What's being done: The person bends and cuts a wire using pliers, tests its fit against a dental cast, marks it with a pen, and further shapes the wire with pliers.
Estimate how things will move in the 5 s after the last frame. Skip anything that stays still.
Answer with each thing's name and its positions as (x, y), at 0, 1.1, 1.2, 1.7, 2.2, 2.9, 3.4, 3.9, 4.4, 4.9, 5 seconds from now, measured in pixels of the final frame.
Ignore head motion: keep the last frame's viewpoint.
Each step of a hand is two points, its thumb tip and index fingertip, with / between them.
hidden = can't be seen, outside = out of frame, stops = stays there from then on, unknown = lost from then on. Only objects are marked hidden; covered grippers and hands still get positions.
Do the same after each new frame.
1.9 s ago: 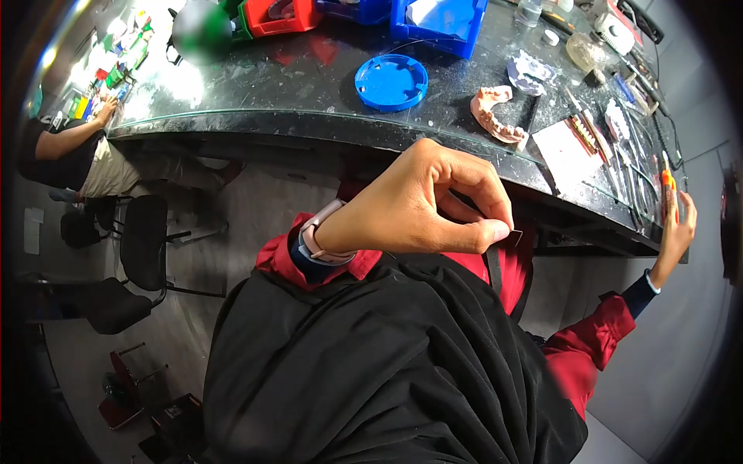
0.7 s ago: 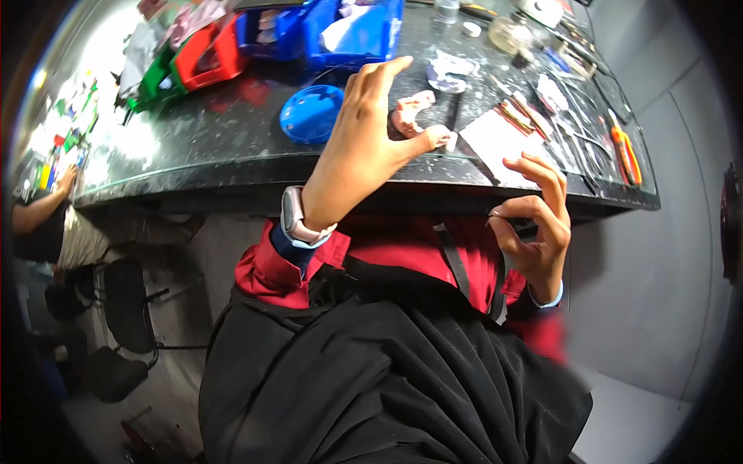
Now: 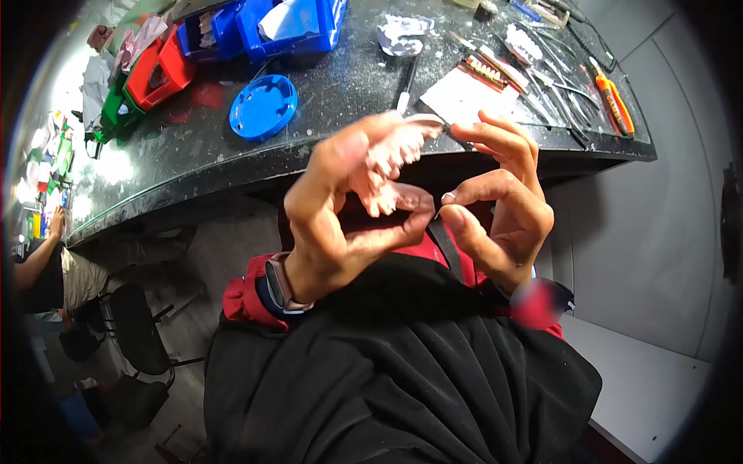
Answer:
pink dental cast: (389, 162) (404, 200) (401, 208) (397, 225) (400, 230) (400, 234) (398, 233) (397, 232) (400, 236) stops
small bent wire: (442, 204) hidden hidden (408, 201) (412, 210) (415, 209) (419, 204) (419, 202) (418, 213) (422, 214) (425, 212)
left hand: (433, 223)/(351, 122) (435, 241)/(406, 175) (438, 250)/(409, 174) (435, 268)/(406, 180) (436, 279)/(408, 187) (435, 284)/(410, 190) (433, 286)/(411, 185) (434, 283)/(411, 189) (436, 266)/(416, 196) stops
right hand: (442, 211)/(452, 194) (420, 214)/(476, 185) (424, 213)/(489, 183) (424, 212)/(473, 176) (437, 215)/(496, 181) (430, 214)/(504, 161) (426, 201)/(511, 152) (425, 214)/(519, 150) (422, 224)/(515, 159) (425, 222)/(522, 166) (420, 228)/(522, 164)

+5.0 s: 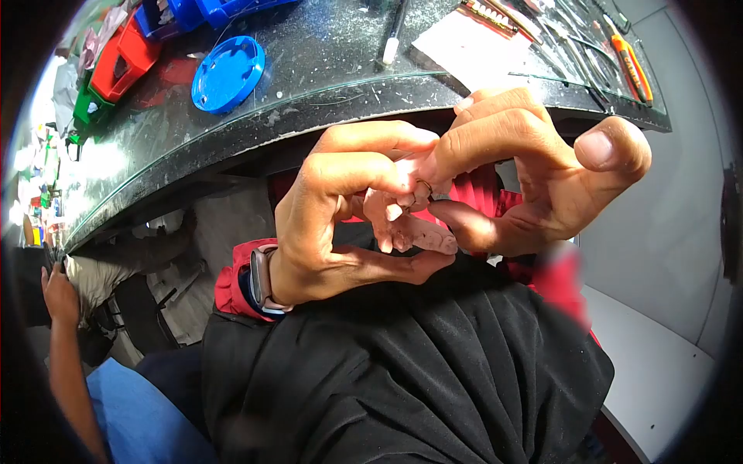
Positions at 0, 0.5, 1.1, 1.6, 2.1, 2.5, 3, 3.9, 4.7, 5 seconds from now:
pink dental cast: (395, 216) (392, 200) (389, 168) (336, 21) (313, 35) stops
small bent wire: (421, 194) (406, 173) hidden hidden (417, 117) (425, 134) (438, 162) (507, 298) (484, 275) (482, 269)
steel pliers: (594, 58) (594, 58) (594, 58) (594, 58) (594, 58) (594, 58) (592, 54) (527, 251) (494, 250) (491, 243)
left hand: (442, 254)/(414, 175) (442, 252)/(407, 153) (425, 244)/(385, 119) (363, 41)/outside (417, 124)/(401, 112) (417, 124)/(409, 113) (426, 174)/(423, 154) (492, 281)/(504, 293) (488, 268)/(473, 267) (484, 246)/(477, 255)
right hand: (415, 210)/(574, 129) (415, 198)/(532, 130) (417, 153)/(578, 106) (438, 108)/(566, 84) (418, 113)/(511, 118) (436, 143)/(512, 136) (588, 54)/(600, 57) (535, 290)/(528, 231) (464, 267)/(485, 227) (465, 261)/(480, 221)

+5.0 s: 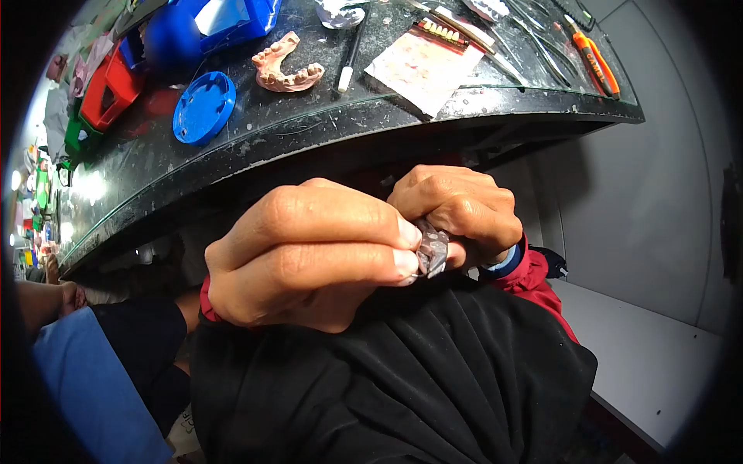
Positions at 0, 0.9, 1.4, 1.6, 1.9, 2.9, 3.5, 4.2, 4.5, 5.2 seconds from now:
pink dental cast: (276, 70) (276, 70) (276, 70) (276, 70) (276, 70) (276, 70) (276, 70) (351, 193) (363, 212) (369, 216)
small bent wire: (418, 271) hidden hidden hidden (418, 250) (391, 186) hidden hidden hidden hidden
steel pliers: (431, 248) (432, 240) (435, 237) (435, 235) (459, 189) (559, 47) stops
left hand: (412, 250)/(392, 257) (423, 261)/(410, 259) (424, 257)/(416, 251) (425, 255)/(418, 248) (401, 250)/(395, 235) (395, 209)/(386, 179) (312, 83)/(220, 36) (385, 270)/(255, 104) (386, 268)/(300, 166) (392, 259)/(337, 198)
right hand: (407, 266)/(424, 230) (403, 256)/(410, 218) (405, 253)/(410, 219) (404, 251)/(409, 218) (451, 196)/(453, 176) (404, 217)/(393, 187) (417, 141)/(501, 77) (401, 230)/(610, 68) (366, 224)/(622, 66) (347, 223)/(565, 82)

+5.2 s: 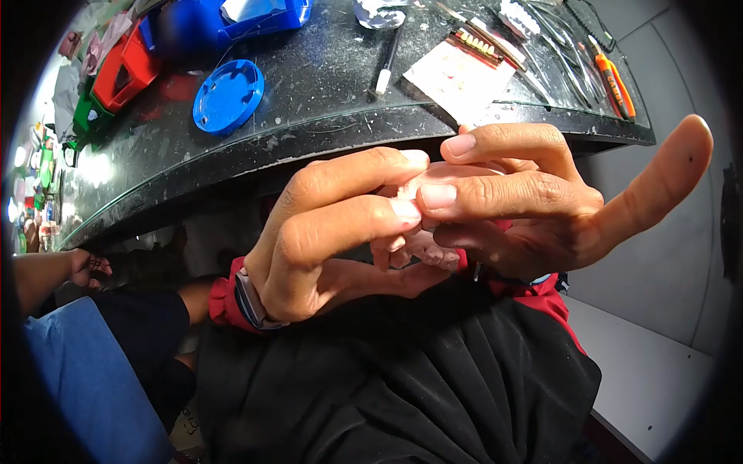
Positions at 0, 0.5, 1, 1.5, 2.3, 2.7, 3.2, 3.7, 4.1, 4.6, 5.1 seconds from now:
pink dental cast: (412, 226) (412, 218) (412, 223) (414, 229) (415, 229) (409, 235) (398, 240) (420, 239) (422, 241) (420, 240) (416, 244)
small bent wire: hidden hidden hidden hidden hidden (440, 219) (433, 216) hidden hidden hidden (443, 234)
left hand: (431, 269)/(408, 211) (427, 268)/(415, 216) (433, 270)/(415, 204) (437, 269)/(423, 209) (440, 263)/(421, 201) (447, 270)/(425, 200) (431, 301)/(412, 192) (444, 276)/(442, 222) (441, 269)/(448, 229) (445, 277)/(438, 223) (442, 275)/(443, 224)
right hand: (396, 233)/(624, 133) (416, 233)/(639, 140) (411, 217)/(547, 171) (442, 266)/(703, 144) (449, 231)/(693, 133) (444, 229)/(694, 130) (419, 220)/(681, 132) (439, 238)/(679, 89) (456, 251)/(692, 124) (463, 235)/(687, 122) (465, 236)/(678, 125)

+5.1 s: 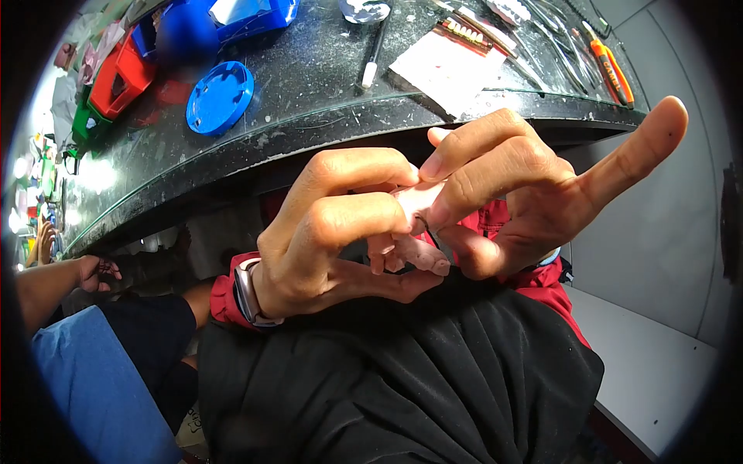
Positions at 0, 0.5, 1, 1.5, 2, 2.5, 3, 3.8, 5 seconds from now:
pink dental cast: (401, 234) (399, 236) (396, 232) (392, 231) (384, 221) (386, 222) (394, 226) (390, 221) (384, 206)
small bent wire: (419, 222) (416, 219) (413, 216) (412, 206) (402, 182) (405, 186) (414, 203) (409, 186) (404, 172)
left hand: (430, 265)/(418, 211) (432, 267)/(419, 205) (429, 287)/(408, 190) (427, 291)/(401, 183) (423, 293)/(393, 167) (426, 276)/(392, 173) (432, 273)/(400, 185) (428, 274)/(395, 171) (418, 250)/(387, 155)
right hand: (444, 224)/(672, 98) (441, 235)/(680, 112) (429, 226)/(688, 114) (409, 200)/(660, 92) (401, 192)/(620, 87) (418, 203)/(614, 72) (421, 213)/(644, 117) (398, 214)/(635, 113) (393, 180)/(614, 104)

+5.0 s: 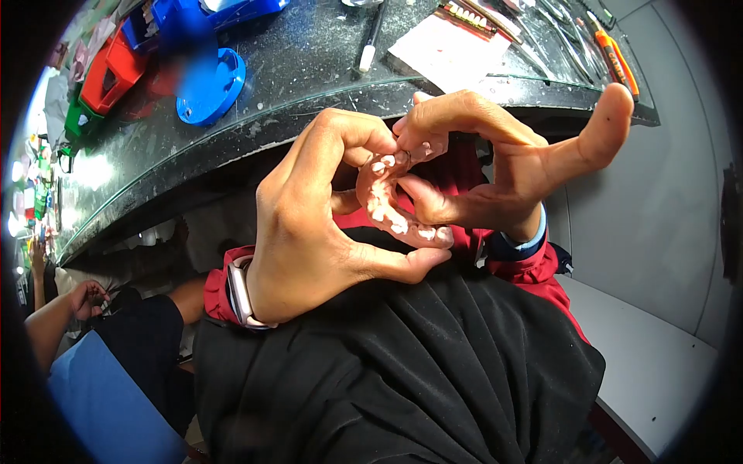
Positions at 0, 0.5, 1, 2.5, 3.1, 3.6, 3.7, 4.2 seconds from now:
pink dental cast: (383, 197) (313, 53) (321, 36) stops
small bent wire: (405, 160) (428, 126) (437, 169) (448, 216) (453, 221) (416, 244) (412, 248) (463, 294)
steel pliers: (589, 51) (589, 51) (589, 51) hidden (655, 39) (679, 80) stops
steel pliers: hidden outside outside outside outside outside outside (478, 252)
left hand: (419, 243)/(387, 142) (363, 87)/(304, 34) (390, 177)/(407, 160) (425, 233)/(427, 220) (434, 231)/(437, 219) (404, 254)/(392, 246) (390, 256)/(369, 247) (438, 308)/(426, 318)
right hand: (393, 169)/(633, 93) (415, 130)/(618, 91) (427, 169)/(526, 74) (635, 49)/(636, 58) (564, 41)/(578, 45) outside outside (458, 270)/(468, 222)

